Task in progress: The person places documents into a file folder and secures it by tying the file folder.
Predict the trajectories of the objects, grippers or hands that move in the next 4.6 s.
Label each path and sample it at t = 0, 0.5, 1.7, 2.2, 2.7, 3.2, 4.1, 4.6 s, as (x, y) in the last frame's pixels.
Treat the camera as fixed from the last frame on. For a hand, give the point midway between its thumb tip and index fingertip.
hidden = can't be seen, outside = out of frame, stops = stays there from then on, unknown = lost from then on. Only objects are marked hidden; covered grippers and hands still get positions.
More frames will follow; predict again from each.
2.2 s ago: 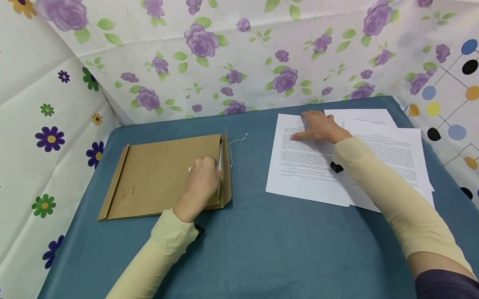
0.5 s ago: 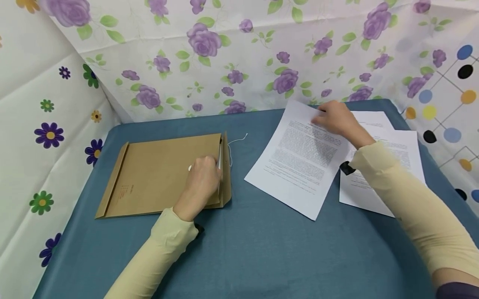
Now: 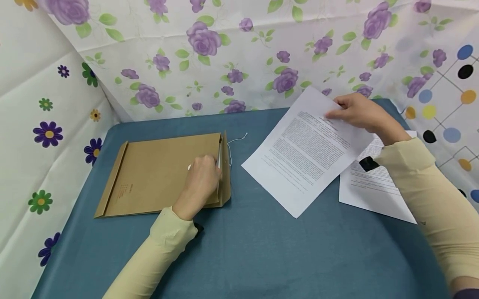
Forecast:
printed white paper sheet: (308, 149) (304, 140) (284, 120) (275, 130) (274, 141) (268, 149) (243, 158) (232, 162)
right hand: (328, 115) (327, 112) (316, 95) (306, 104) (304, 113) (297, 129) (271, 147) (259, 153)

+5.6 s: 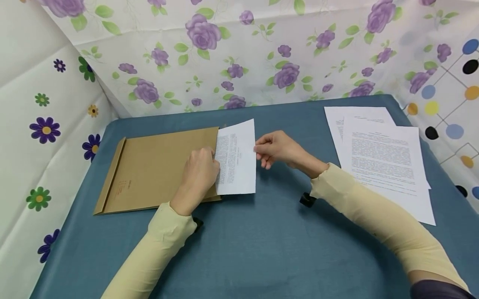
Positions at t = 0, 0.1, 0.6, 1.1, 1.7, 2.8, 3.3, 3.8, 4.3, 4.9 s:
printed white paper sheet: (228, 159) (228, 159) (227, 161) (224, 161) (224, 162) (220, 160) (219, 155) (219, 149) (219, 149) hidden
right hand: (251, 150) (248, 151) (238, 155) (227, 155) (227, 165) (221, 169) (218, 168) (218, 164) (219, 165) (230, 163)

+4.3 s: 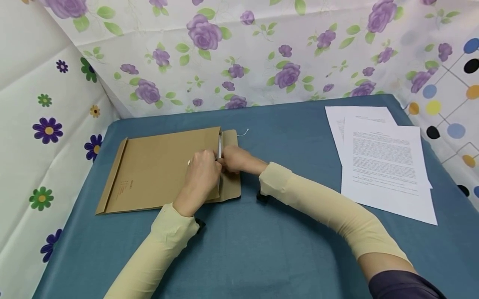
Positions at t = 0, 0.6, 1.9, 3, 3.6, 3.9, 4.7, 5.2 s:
printed white paper sheet: (385, 165) (385, 165) (385, 165) (385, 165) (380, 166) (378, 163) (392, 148) (399, 143)
right hand: (221, 165) (231, 163) (307, 131) (364, 127) (365, 131) (371, 128) (409, 109) (421, 98)

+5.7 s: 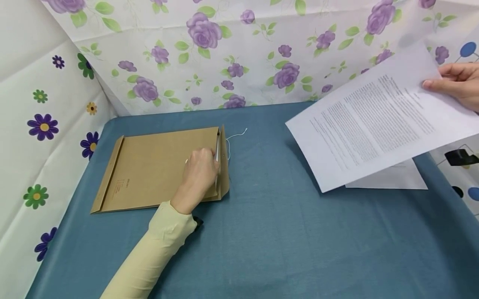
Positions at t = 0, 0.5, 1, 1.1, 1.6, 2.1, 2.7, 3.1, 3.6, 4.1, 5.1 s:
printed white paper sheet: (379, 119) (334, 112) (304, 120) (299, 118) (282, 126) (271, 143) (267, 156) (266, 156) (262, 156) (254, 153) (234, 156)
right hand: (414, 82) (373, 87) (340, 99) (337, 98) (319, 105) (306, 124) (298, 140) (297, 139) (288, 143) (279, 137) (252, 139)

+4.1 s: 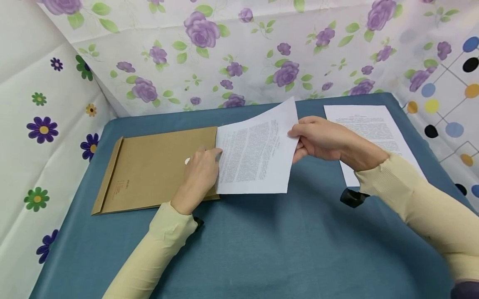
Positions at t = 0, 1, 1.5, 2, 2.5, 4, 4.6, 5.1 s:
printed white paper sheet: (253, 154) (233, 156) (228, 158) (226, 159) (224, 161) (218, 161) (217, 152) (216, 151)
right hand: (278, 136) (251, 139) (237, 143) (233, 143) (229, 147) (220, 169) (216, 168) (216, 167)

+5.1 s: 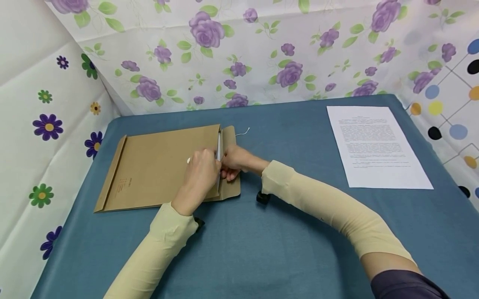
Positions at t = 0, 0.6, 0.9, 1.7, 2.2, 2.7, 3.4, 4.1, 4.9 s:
printed white paper sheet: (375, 145) (375, 145) (375, 145) (375, 145) (375, 145) (375, 145) (375, 145) (373, 143) (356, 154)
right hand: (219, 167) (235, 149) (255, 139) (295, 126) (322, 121) (344, 114) unknown

